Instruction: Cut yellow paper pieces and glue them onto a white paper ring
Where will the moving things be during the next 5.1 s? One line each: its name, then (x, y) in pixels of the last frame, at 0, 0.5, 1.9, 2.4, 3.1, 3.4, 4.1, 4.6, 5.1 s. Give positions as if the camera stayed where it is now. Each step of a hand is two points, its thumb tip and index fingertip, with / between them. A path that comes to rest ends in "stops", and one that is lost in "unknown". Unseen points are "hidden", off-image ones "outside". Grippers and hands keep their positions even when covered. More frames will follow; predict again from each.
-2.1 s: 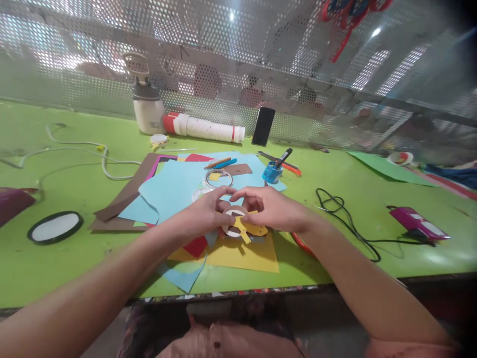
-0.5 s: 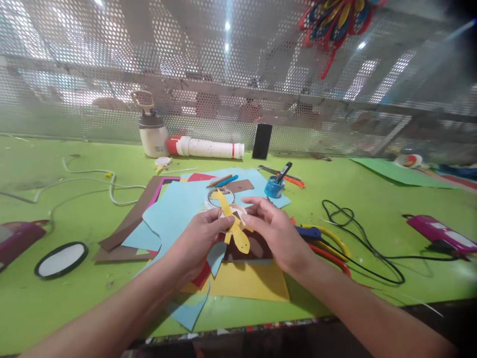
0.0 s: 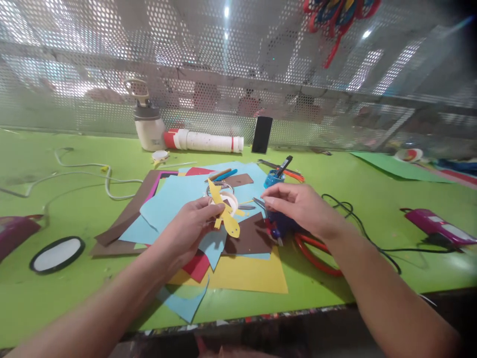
yellow paper animal on white paper ring: (225, 209) (228, 215) (225, 221) stops
blue hot glue gun: (277, 221) (277, 217) (265, 221) (262, 224) (263, 222) (264, 223) (264, 221) (263, 224) (270, 220)
left hand: (229, 204)/(231, 211) (234, 210)/(238, 212) (231, 216)/(230, 219) stops
right hand: (264, 200)/(261, 202) (298, 229)/(282, 215) (274, 238)/(256, 213) (272, 241)/(255, 218) (271, 240)/(254, 216) (271, 238)/(255, 215) (273, 238)/(254, 213) (272, 241)/(253, 214) (275, 237)/(261, 218)

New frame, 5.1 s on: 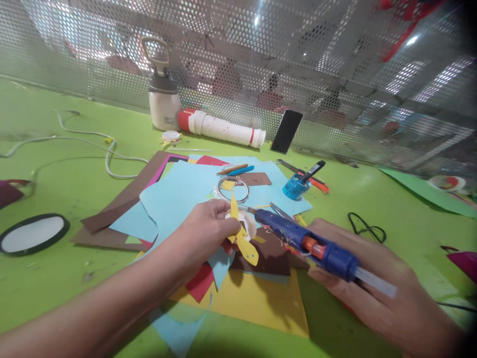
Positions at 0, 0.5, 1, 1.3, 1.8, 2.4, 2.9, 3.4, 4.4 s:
blue hot glue gun: (306, 244) (293, 244) (296, 245) (298, 240) (298, 250) (301, 243) (304, 236) (316, 202) (299, 238)
left hand: (248, 228)/(249, 227) (248, 229)/(250, 227) (248, 228)/(252, 226) (249, 229)/(251, 230) (247, 228)/(248, 226) (248, 230)/(248, 227) (250, 229)/(251, 228) (252, 222)/(249, 216) (260, 230)/(252, 219)
right hand: (309, 268)/(296, 239) (303, 268)/(286, 243) (306, 271)/(290, 238) (306, 264)/(293, 238) (307, 274)/(291, 243) (307, 268)/(294, 240) (310, 261)/(298, 235) (320, 219)/(315, 204) (265, 230)/(262, 233)

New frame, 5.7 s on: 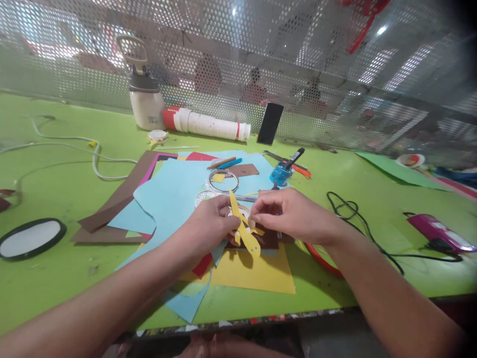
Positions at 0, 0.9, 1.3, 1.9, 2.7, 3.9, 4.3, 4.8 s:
yellow paper animal on white paper ring: (241, 224) (241, 228) (242, 233) (245, 234) (241, 217) (242, 230) stops
left hand: (246, 223)/(250, 212) (242, 226)/(250, 217) (245, 230)/(254, 216) (249, 229)/(254, 207) (245, 213)/(243, 190) (245, 225)/(248, 203) stops
right hand: (255, 219)/(253, 226) (261, 221)/(261, 228) (264, 232)/(266, 235) (255, 223)/(263, 229) (250, 207)/(258, 213) (253, 216)/(256, 223) stops

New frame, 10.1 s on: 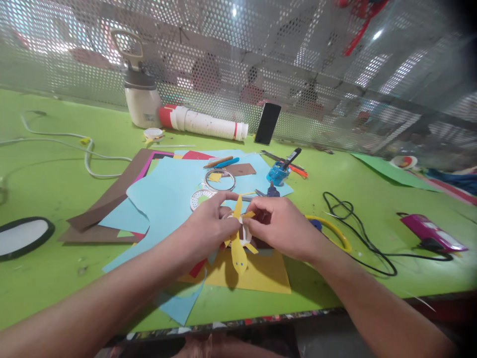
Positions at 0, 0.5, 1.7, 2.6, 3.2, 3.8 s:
yellow paper animal on white paper ring: (238, 233) (240, 233) (241, 215) (239, 219) (242, 221) (241, 215)
left hand: (245, 224)/(243, 201) (250, 226)/(248, 198) (241, 222)/(239, 191) (235, 227)/(242, 199) (240, 225)/(247, 199) (247, 226)/(246, 198)
right hand: (246, 221)/(250, 228) (245, 212)/(246, 217) (244, 206)/(246, 192) (246, 206)/(252, 177) (246, 212)/(248, 176) (245, 207)/(249, 174)

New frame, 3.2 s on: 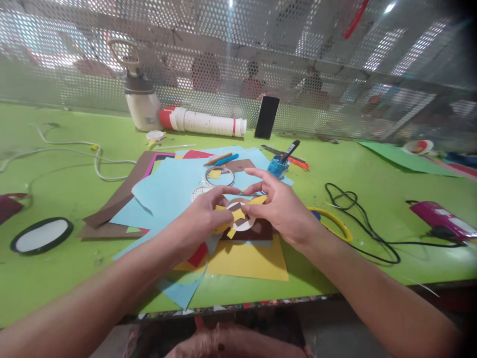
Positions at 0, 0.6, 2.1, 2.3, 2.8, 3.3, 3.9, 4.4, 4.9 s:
yellow paper animal on white paper ring: (238, 214) (238, 209) (235, 205) (234, 202) (236, 203) (238, 202) (236, 199) (230, 196) (231, 200)
blue hot glue gun: (315, 215) (315, 215) (315, 215) (315, 215) (315, 215) (315, 215) (315, 215) (315, 215) (278, 207)
left hand: (236, 218)/(244, 194) (242, 219)/(242, 193) (239, 207)/(236, 187) (235, 203)/(233, 183) (240, 201)/(236, 184) (241, 204)/(239, 184) (239, 201)/(236, 181) (230, 199)/(229, 181) (233, 201)/(231, 181)
right hand: (242, 206)/(244, 171) (240, 201)/(245, 170) (265, 178)/(266, 162) (260, 191)/(266, 170) (247, 199)/(249, 179) (251, 201)/(252, 176) (261, 186)/(254, 174) (311, 216)/(304, 208) (309, 224)/(301, 212)

